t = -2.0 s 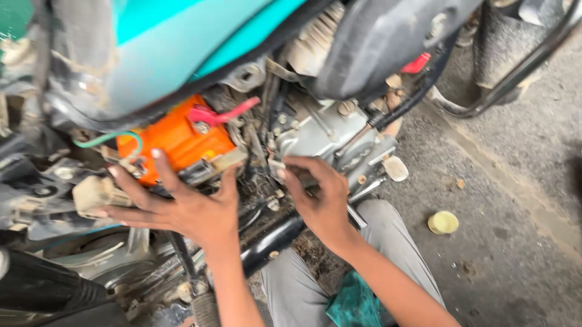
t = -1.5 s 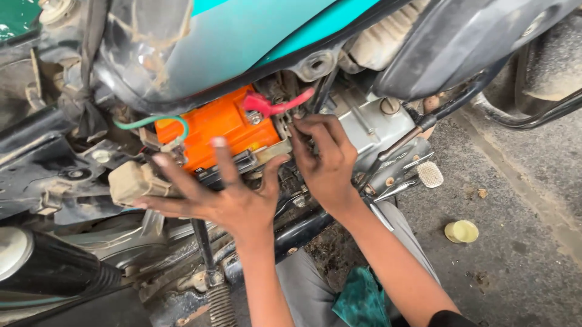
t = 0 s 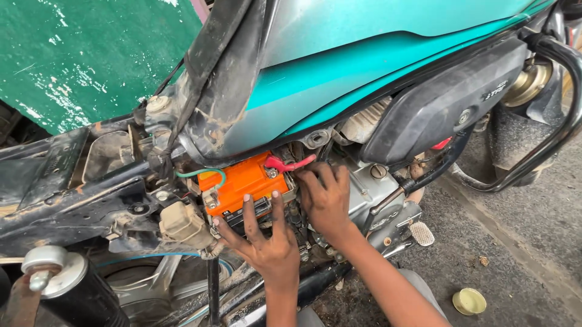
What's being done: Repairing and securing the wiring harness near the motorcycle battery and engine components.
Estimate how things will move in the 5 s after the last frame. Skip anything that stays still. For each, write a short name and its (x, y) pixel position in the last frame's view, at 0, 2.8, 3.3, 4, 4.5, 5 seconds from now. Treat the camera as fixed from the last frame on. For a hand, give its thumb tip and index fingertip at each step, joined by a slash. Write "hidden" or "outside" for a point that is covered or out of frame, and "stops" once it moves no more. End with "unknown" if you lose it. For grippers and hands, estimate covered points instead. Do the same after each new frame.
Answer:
left hand: (277, 218)/(279, 196) outside outside outside outside outside
right hand: (303, 178)/(299, 171) outside outside outside outside outside

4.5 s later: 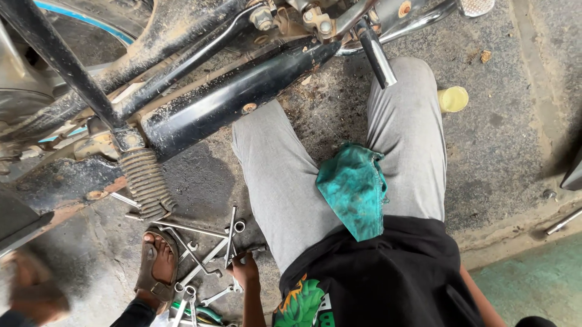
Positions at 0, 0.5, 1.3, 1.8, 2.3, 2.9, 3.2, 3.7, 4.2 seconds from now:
T-handle socket wrench: (184, 226) (185, 225) (226, 275) (306, 219) (329, 184) (372, 115) (334, 113) (368, 109) (336, 170)
left hand: (249, 246)/(243, 250) (235, 242)/(221, 250) (230, 274)/(237, 268) (344, 268)/(334, 273) (296, 138)/(297, 139) (365, 3)/outside (364, 30)/outside (381, 59)/outside (341, 211)/(406, 160)
right hand: (487, 190)/(483, 181) (448, 185)/(444, 180) (360, 236)/(341, 214) (359, 265)/(345, 241) unknown

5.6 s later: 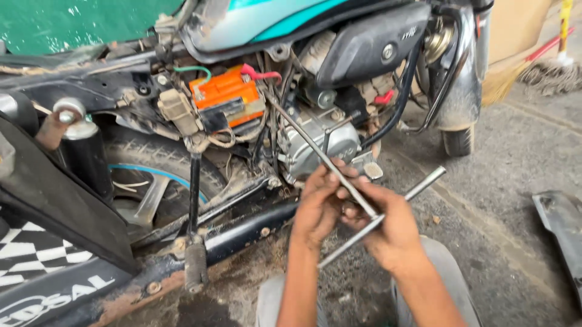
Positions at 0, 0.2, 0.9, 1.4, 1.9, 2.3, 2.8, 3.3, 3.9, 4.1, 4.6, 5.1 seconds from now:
T-handle socket wrench: (323, 156) (321, 154) (324, 154) (340, 152) (345, 152) (345, 144) (349, 146) (350, 145) (339, 153) (346, 151) (342, 144) (364, 138)
left hand: (334, 178)/(340, 165) (339, 175)/(344, 165) (333, 166)/(344, 160) (354, 179)/(367, 160) (351, 167)/(355, 153) (351, 165)/(358, 153) (353, 162)/(361, 154) (351, 154)/(359, 149) (332, 152)/(343, 147) (330, 152)/(341, 146) (342, 156)/(353, 146) (377, 170)/(382, 159)
right hand: (361, 187)/(344, 185) (389, 207)/(376, 213) (381, 245)/(383, 211) (422, 193)/(399, 220) (408, 226)/(442, 206) (396, 207)/(407, 227) (402, 217)/(416, 202) (375, 249)/(372, 257) (389, 278)/(387, 259) (403, 238)/(402, 225) (392, 203)/(403, 216) (412, 214)/(443, 191)

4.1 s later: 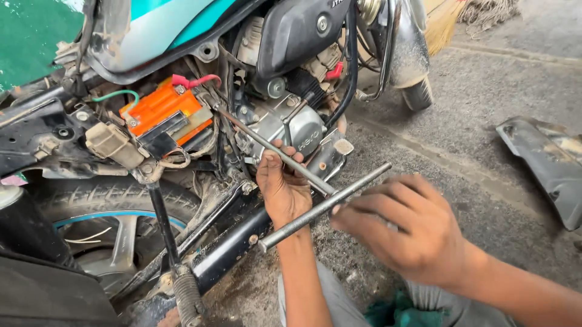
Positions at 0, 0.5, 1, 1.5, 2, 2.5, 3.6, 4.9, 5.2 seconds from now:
T-handle socket wrench: (276, 151) (269, 146) (280, 135) (275, 140) (271, 140) (282, 144) (276, 144) (275, 153) (270, 152)
left hand: (268, 155)/(278, 145) (277, 156)/(286, 142) (310, 159)/(313, 146) (307, 160)/(313, 153) (307, 157)/(315, 150) (314, 161)/(320, 152) (291, 154)/(306, 148) (266, 157)/(286, 153) (269, 158)/(286, 150)
right hand: (349, 220)/(342, 208) (332, 187)/(348, 195) (345, 195)/(366, 161) (362, 194)/(364, 195) (369, 175)/(342, 181) (366, 214)/(377, 226) (363, 171)/(337, 184) (315, 248)/(327, 195) (325, 185)/(306, 163)

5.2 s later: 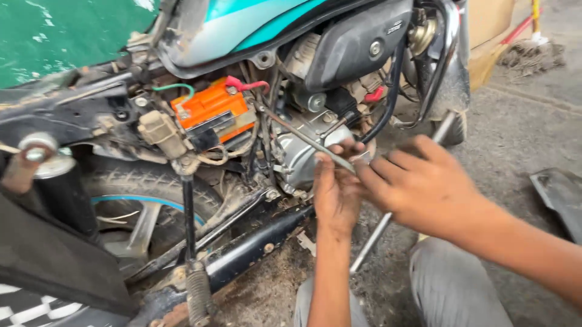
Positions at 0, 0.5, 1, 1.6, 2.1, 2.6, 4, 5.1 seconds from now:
T-handle socket wrench: (326, 152) (320, 147) (334, 160) (336, 133) (355, 115) (318, 137) (317, 134) (292, 129)
left hand: (319, 158)/(338, 154) (410, 197)/(413, 183) (392, 197)/(407, 168) (394, 173)/(421, 200) (429, 180)/(423, 193) (384, 201)/(365, 217) (307, 149)/(295, 136) (311, 89)/(314, 99)
right hand: (375, 195)/(363, 170) (350, 152)/(364, 167) (334, 198)/(350, 173) (373, 111)/(378, 146) unknown

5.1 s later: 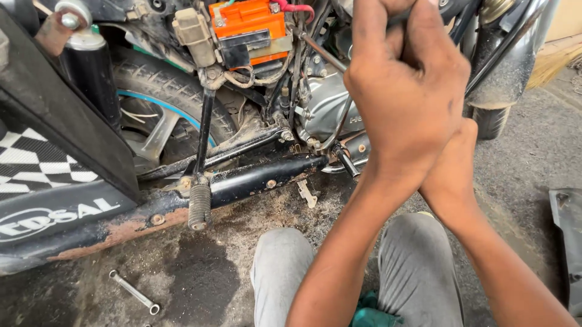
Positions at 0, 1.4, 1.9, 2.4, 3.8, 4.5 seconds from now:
T-handle socket wrench: (346, 69) (493, 253) (506, 276) (509, 269) stops
wiring harness connector: hidden hidden (316, 91) (313, 85) (341, 81) (339, 82)
right hand: (404, 134)/(411, 132) (496, 317)/(503, 315) (472, 295)/(480, 300) (338, 97)/(339, 74) (352, 68)/(338, 76) (350, 59)/(337, 71)

